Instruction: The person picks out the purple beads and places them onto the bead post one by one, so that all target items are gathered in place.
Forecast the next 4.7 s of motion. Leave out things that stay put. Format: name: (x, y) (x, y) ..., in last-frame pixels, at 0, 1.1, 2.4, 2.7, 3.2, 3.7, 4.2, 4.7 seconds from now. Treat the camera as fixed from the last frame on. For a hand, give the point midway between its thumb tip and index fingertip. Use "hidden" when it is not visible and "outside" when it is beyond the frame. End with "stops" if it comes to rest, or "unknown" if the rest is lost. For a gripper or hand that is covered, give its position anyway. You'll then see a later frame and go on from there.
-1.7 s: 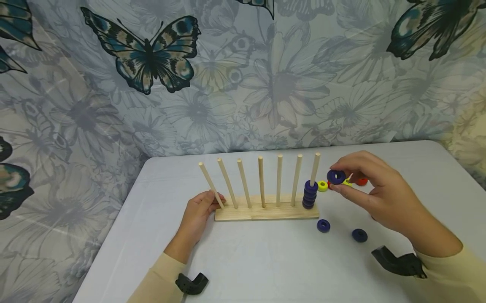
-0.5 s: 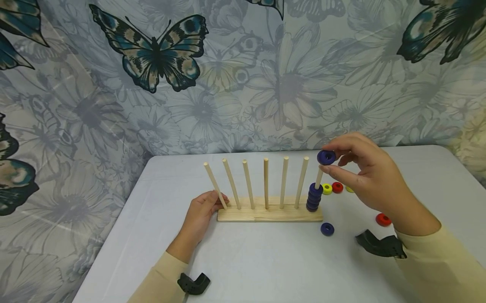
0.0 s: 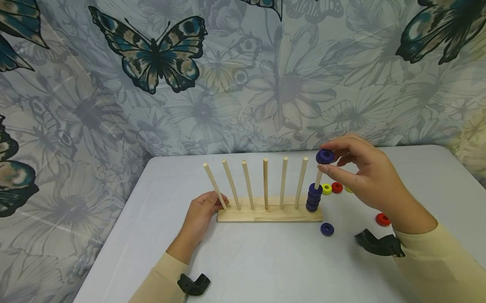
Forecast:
purple bead: (325, 157) (316, 185) stops
right hand: (330, 161) (332, 168) (361, 176) (359, 184) (348, 197) (334, 206) (327, 220) (324, 228)

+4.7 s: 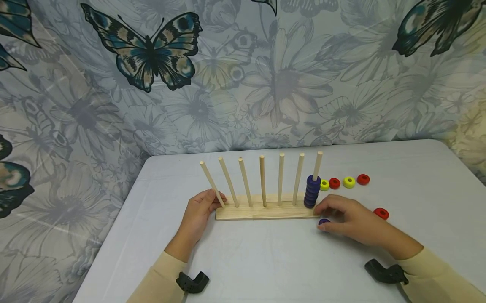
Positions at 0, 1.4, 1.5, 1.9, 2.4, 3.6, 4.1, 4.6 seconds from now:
purple bead: (324, 223) (326, 222) (326, 221) (326, 217) (326, 211) (328, 197) (338, 187) (336, 171)
right hand: (323, 222) (329, 227) (329, 225) (328, 222) (331, 215) (334, 202) (343, 191) (343, 176)

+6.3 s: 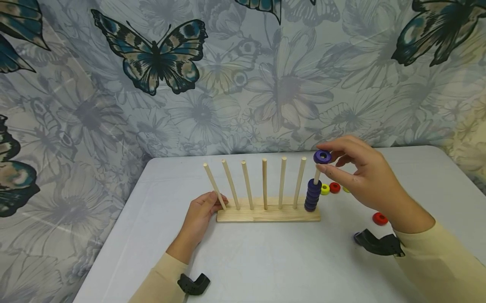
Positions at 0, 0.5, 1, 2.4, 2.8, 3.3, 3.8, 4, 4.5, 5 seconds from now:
purple bead: (323, 157) (316, 179) stops
purple bead: (358, 237) (358, 237) (358, 237) (358, 237) (358, 237) (358, 237) (358, 237) (362, 239) (358, 234) (359, 225)
right hand: (327, 161) (327, 162) (332, 167) (368, 187) (370, 199) (360, 222) (363, 241) (365, 244) (360, 238) (364, 228)

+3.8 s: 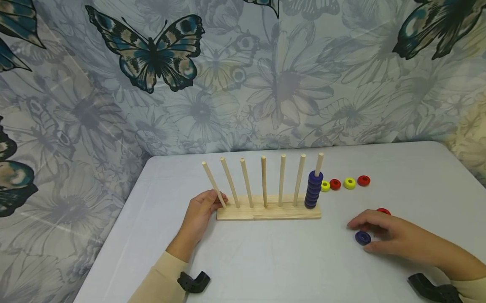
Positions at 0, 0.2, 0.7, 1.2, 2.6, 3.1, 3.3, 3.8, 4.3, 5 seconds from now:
purple bead: (363, 237) (362, 237) (359, 232) (359, 223) (357, 205) (346, 194) (342, 190) (336, 176) (329, 161) (323, 154)
right hand: (364, 238) (365, 241) (361, 235) (364, 225) (362, 209) (351, 198) (348, 195) (342, 181) (334, 166) (328, 158)

